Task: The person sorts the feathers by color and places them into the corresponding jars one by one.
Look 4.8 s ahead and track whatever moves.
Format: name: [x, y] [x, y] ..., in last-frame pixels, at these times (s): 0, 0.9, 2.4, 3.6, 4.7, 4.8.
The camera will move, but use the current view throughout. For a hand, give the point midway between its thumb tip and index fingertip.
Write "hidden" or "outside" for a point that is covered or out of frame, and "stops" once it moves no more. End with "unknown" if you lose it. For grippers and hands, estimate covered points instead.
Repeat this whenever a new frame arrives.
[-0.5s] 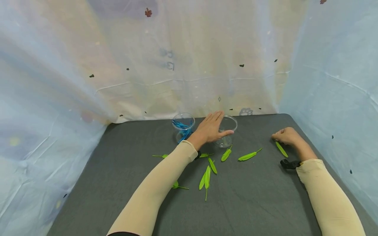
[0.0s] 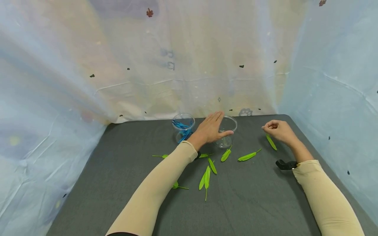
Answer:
green feather: [271, 142] [250, 123] [227, 125] [225, 138] stops
right hand: [262, 129] [254, 112] [231, 117] [235, 120] [254, 139] [254, 141]

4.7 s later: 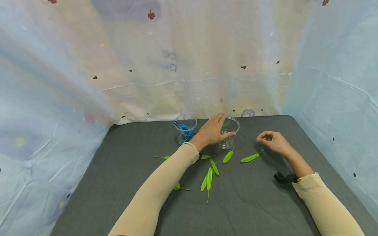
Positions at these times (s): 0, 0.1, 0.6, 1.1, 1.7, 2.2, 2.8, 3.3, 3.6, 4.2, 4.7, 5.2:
green feather: [251, 158] [251, 158] [251, 158] [251, 158] [247, 151] [249, 141] [257, 122] [249, 122] [243, 124] [235, 123] [231, 124] [229, 128]
right hand: [256, 140] [257, 142] [263, 149] [262, 151] [262, 152] [265, 144] [272, 128] [267, 126] [261, 126] [252, 123] [243, 123] [236, 125]

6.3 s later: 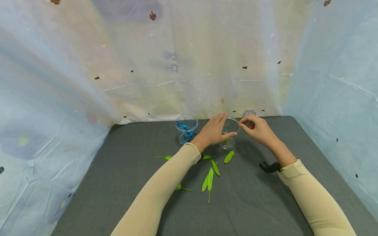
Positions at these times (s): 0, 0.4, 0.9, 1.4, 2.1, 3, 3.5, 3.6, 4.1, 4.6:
green feather: [229, 157] [229, 157] [229, 157] [229, 157] [231, 158] [234, 161] [234, 160] [234, 160] [238, 152] [243, 139]
right hand: [237, 126] [243, 129] [240, 143] [234, 149] [233, 149] [235, 151] [237, 149] [238, 148] [246, 143] [254, 132]

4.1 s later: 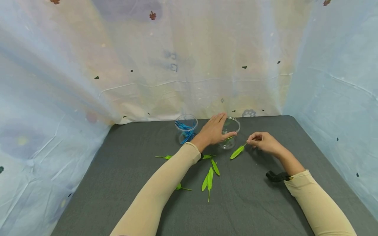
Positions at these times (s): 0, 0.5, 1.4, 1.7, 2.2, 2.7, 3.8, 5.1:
green feather: [238, 152] [243, 139] [252, 120] [250, 116] [239, 120] [232, 124] [229, 131] [231, 131]
right hand: [246, 142] [254, 132] [266, 116] [264, 112] [252, 115] [242, 118] [235, 121] [240, 135]

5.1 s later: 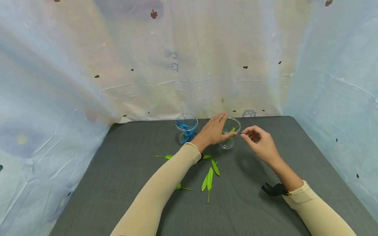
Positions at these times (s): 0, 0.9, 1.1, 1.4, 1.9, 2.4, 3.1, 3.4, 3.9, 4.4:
green feather: [210, 180] [210, 180] [210, 180] [210, 180] [210, 180] [211, 171] [215, 170] [215, 175] [217, 184] [226, 174]
right hand: [240, 135] [225, 165] [222, 169] [217, 178] [209, 191] [206, 197] [208, 200] [208, 199] [207, 193] [211, 181]

